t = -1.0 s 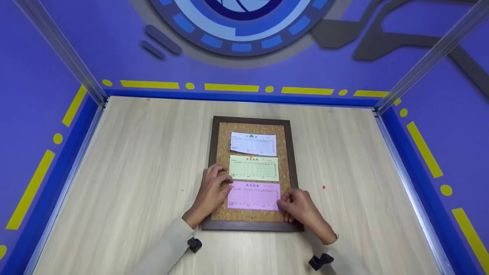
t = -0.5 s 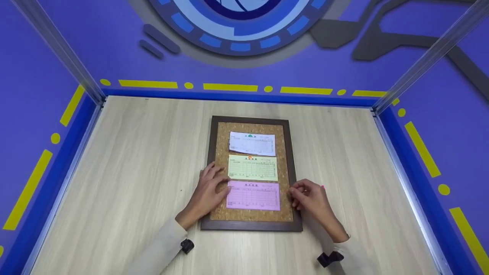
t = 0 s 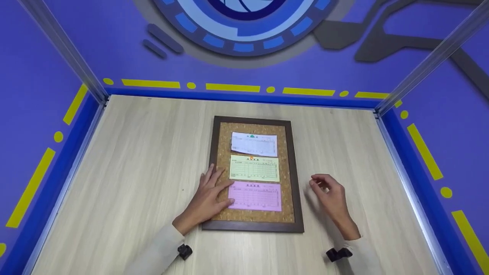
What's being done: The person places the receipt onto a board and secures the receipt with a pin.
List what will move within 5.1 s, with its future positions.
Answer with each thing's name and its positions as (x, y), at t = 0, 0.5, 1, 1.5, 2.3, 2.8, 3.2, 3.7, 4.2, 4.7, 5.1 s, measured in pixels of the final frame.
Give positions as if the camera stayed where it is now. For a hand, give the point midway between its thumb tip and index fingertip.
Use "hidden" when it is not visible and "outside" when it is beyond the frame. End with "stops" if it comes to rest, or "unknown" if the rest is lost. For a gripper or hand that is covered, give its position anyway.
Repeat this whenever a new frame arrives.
small pink push pin: (325, 188) (325, 188) (325, 188) (324, 188) (324, 187) (316, 182) (306, 179) (292, 177) (280, 178) (269, 179) (261, 184)
right hand: (314, 183) (326, 185) (327, 191) (328, 191) (326, 190) (319, 186) (309, 183) (294, 181) (281, 181) (272, 184) (264, 188)

